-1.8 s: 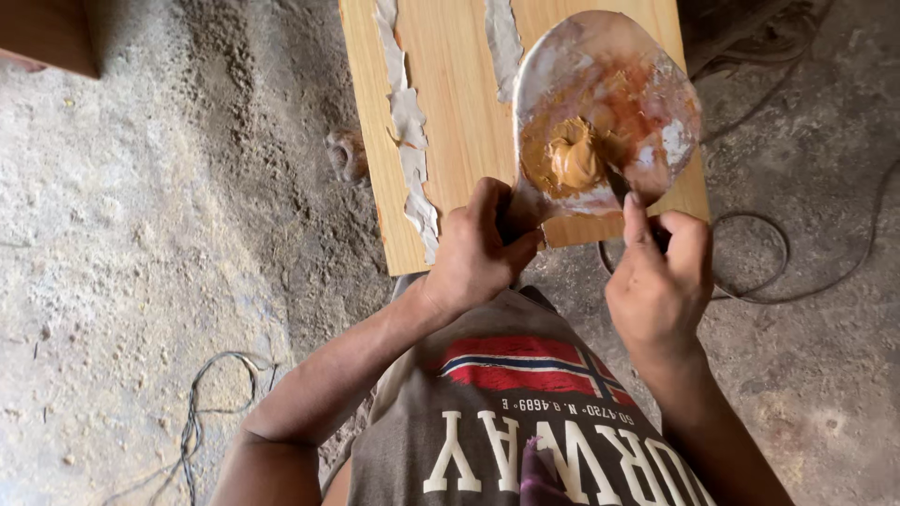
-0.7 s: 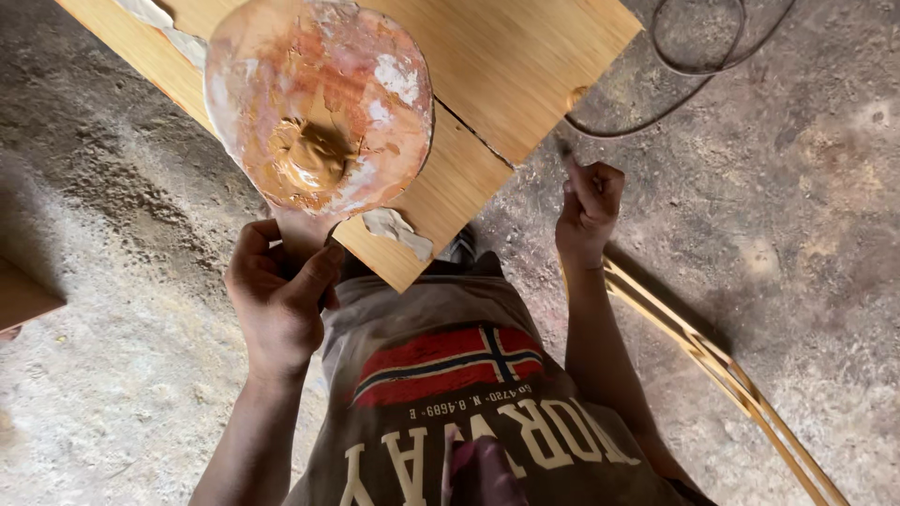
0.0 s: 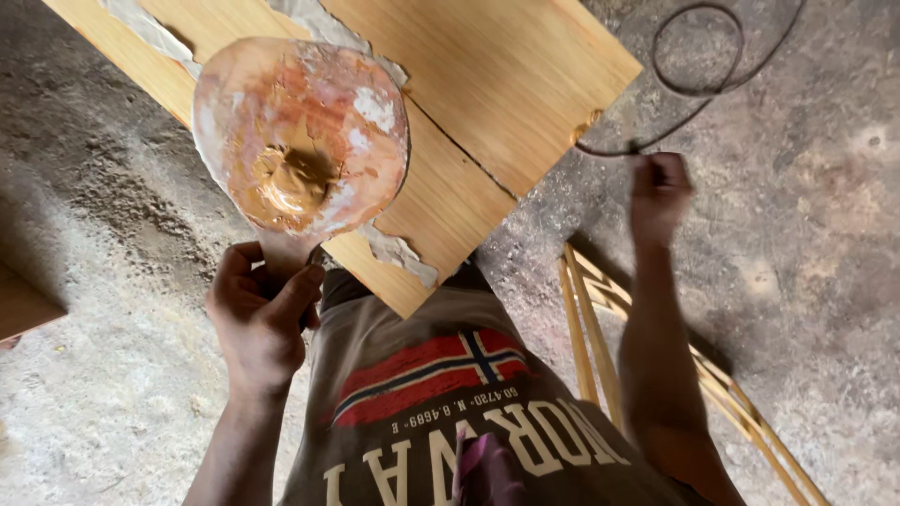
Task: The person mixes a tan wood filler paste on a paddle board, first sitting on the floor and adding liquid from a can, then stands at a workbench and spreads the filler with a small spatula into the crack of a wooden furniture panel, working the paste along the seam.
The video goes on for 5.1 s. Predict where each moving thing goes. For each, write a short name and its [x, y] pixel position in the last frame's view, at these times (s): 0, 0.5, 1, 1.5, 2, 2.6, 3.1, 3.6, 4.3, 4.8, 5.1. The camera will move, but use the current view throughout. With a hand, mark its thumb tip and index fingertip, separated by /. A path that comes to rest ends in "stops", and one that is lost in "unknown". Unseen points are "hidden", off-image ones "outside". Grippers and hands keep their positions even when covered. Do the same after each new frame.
round paddle board with tan filler: [301, 141] [291, 155] [307, 161] [316, 153] [336, 140] [428, 12] [393, 24] [391, 27] [382, 27] stops
narrow dark-handled putty knife: [637, 152] [675, 129] [645, 134] [641, 138] [719, 101] [759, 78] [511, 196] [350, 83] [361, 126] [504, 250] [513, 281]
left hand: [313, 269]/[292, 261] [320, 273]/[295, 269] [334, 276]/[311, 272] [340, 269]/[319, 264] [350, 251]/[334, 249] [392, 139]/[354, 121] [320, 111]/[303, 82] [305, 125]/[285, 92] [289, 106]/[275, 82] outside [154, 29]/[147, 12]
right hand: [642, 154]/[646, 163] [703, 147]/[700, 123] [657, 151]/[656, 125] [653, 161]/[652, 121] [736, 122]/[739, 90] [752, 158]/[745, 170] [511, 229]/[524, 199] [380, 120]/[357, 86] [384, 146]/[370, 123] [507, 282]/[508, 263] [517, 310]/[521, 293]

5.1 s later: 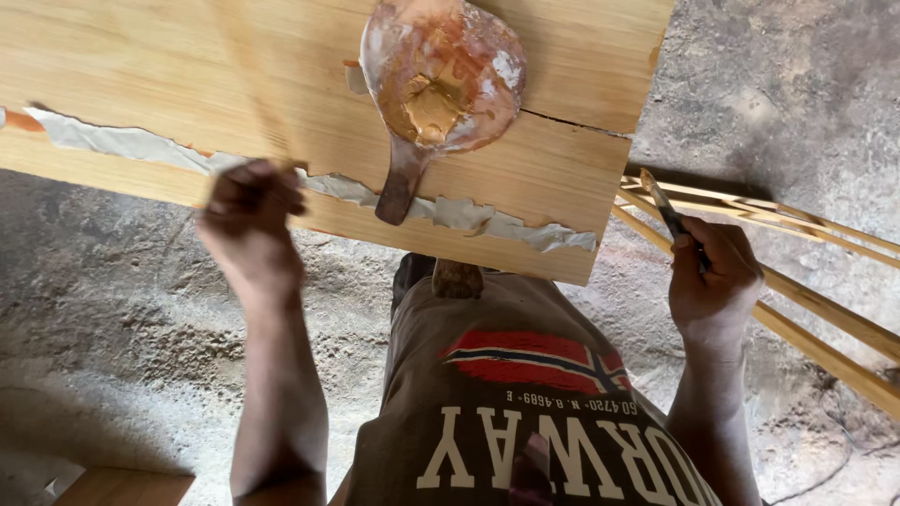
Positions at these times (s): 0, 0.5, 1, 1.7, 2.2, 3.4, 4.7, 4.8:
narrow dark-handled putty knife: [669, 216] [646, 178] [607, 160] [597, 137] [602, 134] [544, 106] [532, 100] [526, 96]
short thin wooden strip: [256, 87] [436, 165] [509, 163] [502, 125] [526, 151] [482, 161] stops
left hand: [285, 181]/[277, 170] [429, 252]/[425, 251] [494, 237]/[491, 231] [490, 224]/[485, 213] [494, 235]/[489, 230] [469, 220]/[467, 224] stops
right hand: [689, 237]/[685, 222] [665, 193]/[665, 176] [630, 175]/[623, 155] [607, 163]/[600, 150] [617, 155]/[610, 126] [595, 121]/[562, 110] [575, 111]/[549, 101] [577, 109]/[552, 100]

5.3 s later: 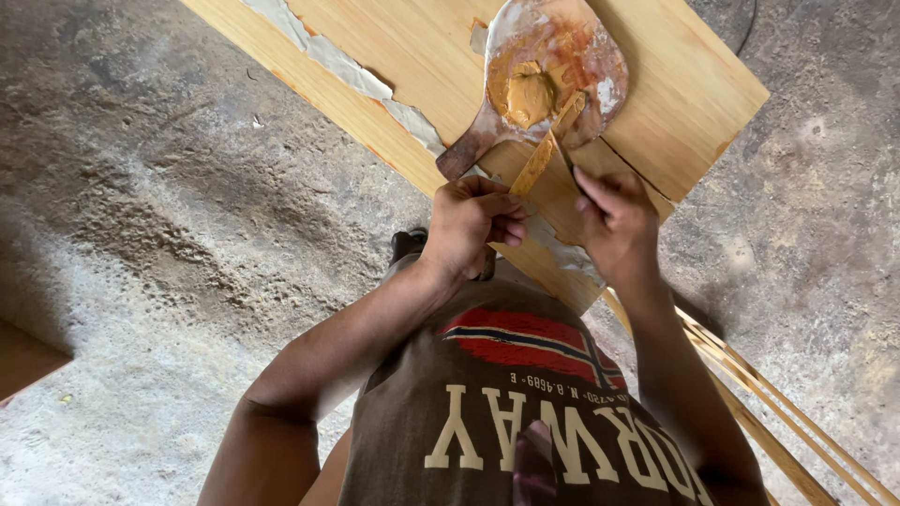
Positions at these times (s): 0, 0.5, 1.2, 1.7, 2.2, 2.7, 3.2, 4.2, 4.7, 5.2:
narrow dark-handled putty knife: [570, 166] [585, 152] [595, 150] [549, 141] [570, 153] [559, 190] [575, 182] [539, 133] [663, 152] [619, 136]
short thin wooden strip: [546, 146] [548, 145] [481, 74] [440, 72] [532, 75] [549, 85] [571, 90] [447, 78] [547, 107] [564, 134]
left hand: [513, 193]/[511, 197] [516, 193]/[514, 196] [442, 159]/[446, 160] [405, 157]/[411, 160] [480, 158]/[486, 161] [500, 163]/[505, 161] [517, 172]/[520, 169] [366, 133]/[365, 117] [476, 165]/[483, 146] [517, 210]/[514, 200]
right hand: [588, 200]/[577, 173] [619, 180]/[602, 156] [632, 181]/[614, 160] [586, 167]/[564, 146] [589, 178]/[584, 152] [580, 212]/[572, 190] [600, 201]/[579, 180] [560, 166]/[547, 132] [673, 179]/[669, 154] [638, 167]/[631, 137]

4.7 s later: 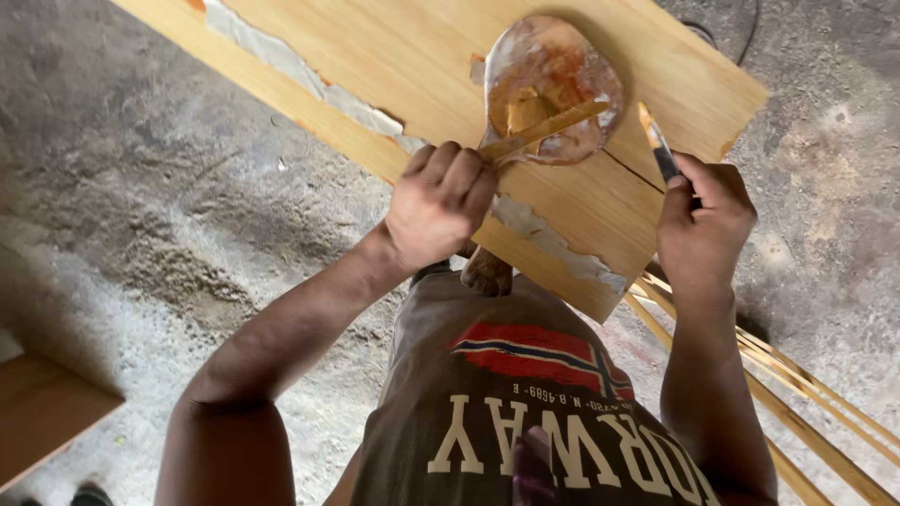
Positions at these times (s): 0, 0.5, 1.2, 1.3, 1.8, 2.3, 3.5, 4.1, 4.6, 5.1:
narrow dark-handled putty knife: [664, 159] [615, 147] [624, 150] [609, 144] [602, 156] [565, 202] [545, 163] [589, 166] [563, 202] [557, 193]
short thin wooden strip: [543, 129] [564, 151] [560, 158] [560, 157] [558, 162] [561, 159] [507, 96] [570, 145] stops
left hand: [482, 188]/[486, 170] [527, 226]/[522, 217] [525, 236]/[521, 222] [525, 233]/[521, 222] [529, 236]/[523, 226] [522, 235]/[515, 227] [470, 172]/[461, 162] [528, 216]/[526, 205] [523, 222]/[519, 215] [520, 226]/[518, 218]
right hand: [678, 183]/[669, 160] [641, 175]/[630, 147] [648, 177]/[633, 158] [643, 172]/[626, 152] [626, 187]/[611, 161] [604, 229]/[586, 203] [573, 194]/[556, 165] [618, 194]/[604, 167] [600, 227]/[582, 202] [589, 227]/[573, 194]

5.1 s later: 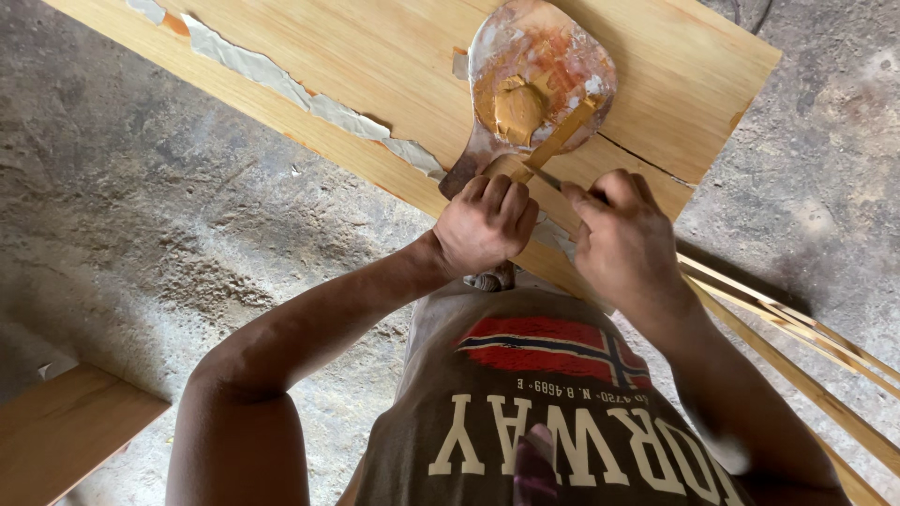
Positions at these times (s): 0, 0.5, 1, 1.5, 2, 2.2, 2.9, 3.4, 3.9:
narrow dark-handled putty knife: [554, 183] [595, 203] [624, 113] [590, 136] [598, 151] [598, 151] [598, 151] [610, 146] [433, 124]
short thin wooden strip: [558, 136] [566, 151] [518, 127] [452, 73] [639, 109] [677, 117] [751, 139] [770, 135] [766, 129]
left hand: [513, 222]/[509, 215] [516, 228]/[513, 215] [470, 205]/[470, 207] [433, 180]/[422, 191] [571, 204]/[563, 204] [601, 214]/[598, 209] [649, 240]/[660, 210] [621, 186]/[620, 164] [486, 184]/[440, 167]
right hand: [584, 218]/[565, 185] [589, 217]/[572, 195] [648, 150]/[636, 125] [594, 166]/[601, 152] [585, 206]/[587, 197] [618, 209]/[614, 201] [699, 207]/[692, 203] [719, 208]/[713, 207] [726, 205]/[725, 205]

